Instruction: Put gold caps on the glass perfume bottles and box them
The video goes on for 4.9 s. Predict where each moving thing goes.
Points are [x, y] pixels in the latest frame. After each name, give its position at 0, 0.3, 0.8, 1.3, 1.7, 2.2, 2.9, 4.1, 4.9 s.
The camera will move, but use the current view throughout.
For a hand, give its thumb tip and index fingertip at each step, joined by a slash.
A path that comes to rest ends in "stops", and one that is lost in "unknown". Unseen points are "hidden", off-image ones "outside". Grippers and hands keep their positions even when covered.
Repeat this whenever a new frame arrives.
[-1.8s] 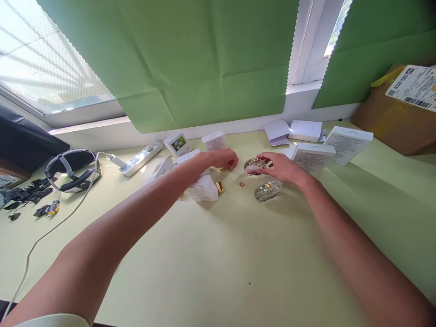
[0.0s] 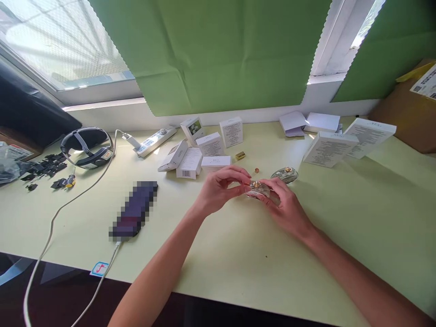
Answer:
round glass perfume bottle with pink label: [259, 191] [259, 191] [257, 193] [258, 193] [258, 194] [321, 163] [305, 165] [300, 168] [300, 168]
white perfume box with red rose picture: [189, 163] [189, 163] [189, 163] [189, 163] [189, 163] [189, 163] [191, 163] [173, 142] [287, 187]
left hand: [250, 192]/[252, 183] [251, 195]/[252, 187] [253, 195]/[252, 185] [254, 195]/[255, 187] [252, 193]/[252, 185] [237, 184]/[240, 180] [181, 162]/[166, 155] [150, 156]/[170, 144] [238, 189]/[245, 175]
right hand: [260, 194]/[256, 183] [262, 197]/[258, 184] [262, 199]/[255, 186] [262, 198]/[255, 186] [263, 198]/[256, 186] [324, 172]/[336, 151] [306, 167]/[311, 155] [347, 163]/[355, 159] [288, 194]/[279, 189]

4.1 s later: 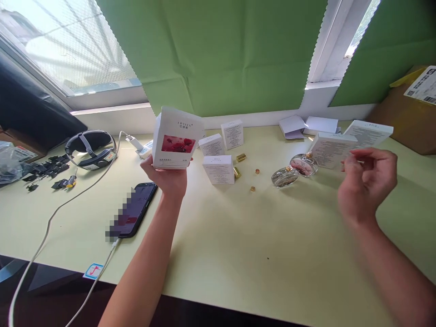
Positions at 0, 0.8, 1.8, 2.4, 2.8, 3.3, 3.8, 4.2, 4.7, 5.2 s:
round glass perfume bottle with pink label: [304, 165] [304, 165] [304, 165] [304, 165] [304, 165] [304, 165] [304, 165] [304, 165] [310, 163] [287, 229]
white perfume box with red rose picture: [176, 140] [288, 184] [286, 190] [275, 199] [275, 210] [267, 214] [270, 228] [271, 227] [276, 252] [276, 252]
left hand: [152, 153]/[173, 143] [239, 186]/[246, 173] [247, 193]/[251, 170] [240, 196]/[248, 183] [232, 193]/[244, 175] [267, 205]/[267, 188] [264, 198]/[248, 205] [264, 201]/[260, 195] [252, 190]/[254, 184] [252, 193]/[257, 192]
right hand: [347, 160]/[354, 155] [289, 191]/[280, 187] [290, 196]/[278, 171] [276, 207]/[264, 178] [280, 229]/[269, 218] [279, 218]/[269, 198] [278, 217]/[265, 200] [321, 169]/[331, 183] [310, 164]/[314, 161] [303, 228]/[283, 215]

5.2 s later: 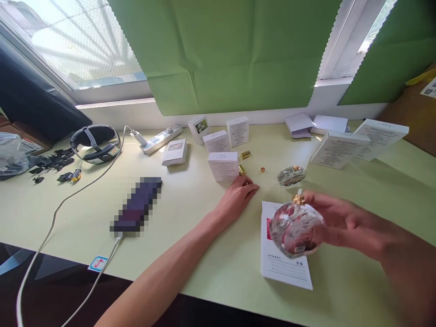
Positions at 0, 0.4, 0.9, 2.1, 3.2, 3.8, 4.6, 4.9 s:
round glass perfume bottle with pink label: [296, 229] [287, 226] [294, 258] hidden [282, 216] stops
small gold spray nozzle: hidden hidden [250, 186] [264, 181] [286, 211] stops
white perfume box with red rose picture: [284, 254] [284, 254] [273, 221] hidden [263, 182] stops
left hand: [257, 192]/[262, 190] [251, 191]/[261, 190] [254, 188]/[261, 184] [262, 187]/[266, 180] [282, 217]/[289, 212] [283, 230]/[292, 210] stops
right hand: [314, 229]/[292, 215] [298, 229]/[285, 224] [309, 254]/[289, 243] unknown

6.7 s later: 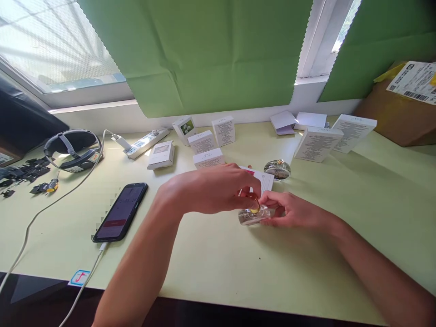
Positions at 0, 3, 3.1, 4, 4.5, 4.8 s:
round glass perfume bottle with pink label: [255, 215] [310, 161] stops
gold cylindrical cap: [253, 200] [318, 148] stops
white perfume box with red rose picture: [262, 180] [247, 197] [243, 191] [252, 196] [258, 233] [266, 233]
white cardboard box liner: [283, 123] [283, 123] [284, 119] [283, 149] [282, 177] [270, 185]
left hand: [255, 204]/[258, 205] [239, 174]/[249, 173] [237, 174]/[247, 169] [231, 188]/[249, 181] [237, 198]/[247, 199] [241, 181]/[247, 167]
right hand: [264, 224]/[260, 212] [296, 116]/[297, 109] [294, 123]/[290, 115] unknown

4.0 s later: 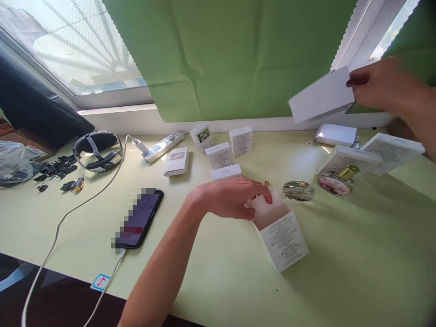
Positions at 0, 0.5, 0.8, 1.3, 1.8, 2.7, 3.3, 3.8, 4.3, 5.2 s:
white perfume box with red rose picture: [281, 234] [285, 274] [295, 277] [295, 277] [295, 277] [295, 277] [295, 277] [295, 277] [287, 259] [281, 252]
white cardboard box liner: [308, 169] [309, 206] [294, 213] [288, 204] [296, 217] [303, 213] [309, 209] [303, 213] [303, 187] [309, 190]
left hand: [251, 212]/[270, 205] [256, 220]/[265, 222] [265, 208]/[269, 189] [269, 214]/[261, 181] [286, 243]/[275, 192] [288, 269]/[278, 196] [285, 249]/[290, 208] [278, 241]/[287, 208] [262, 241]/[262, 229] [268, 229]/[267, 214]

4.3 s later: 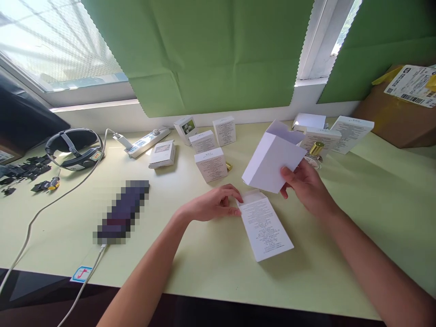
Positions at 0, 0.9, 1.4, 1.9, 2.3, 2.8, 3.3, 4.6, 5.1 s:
white perfume box with red rose picture: [265, 226] [256, 215] [258, 194] stops
white cardboard box liner: [274, 158] [277, 158] [310, 166] [285, 166] [288, 161] [288, 158] hidden [264, 164] [263, 165]
left hand: [242, 213]/[243, 206] [246, 200]/[244, 186] [247, 197]/[246, 167] [247, 198]/[246, 168] [247, 197]/[245, 166] [247, 198]/[246, 167] [247, 197]/[245, 167] [243, 190]/[240, 173] [242, 189]/[240, 172]
right hand: [282, 169]/[278, 163] [283, 173]/[278, 154] [299, 184]/[300, 157] [283, 184]/[280, 178] [286, 179]/[289, 176] [291, 176]/[289, 178] unknown

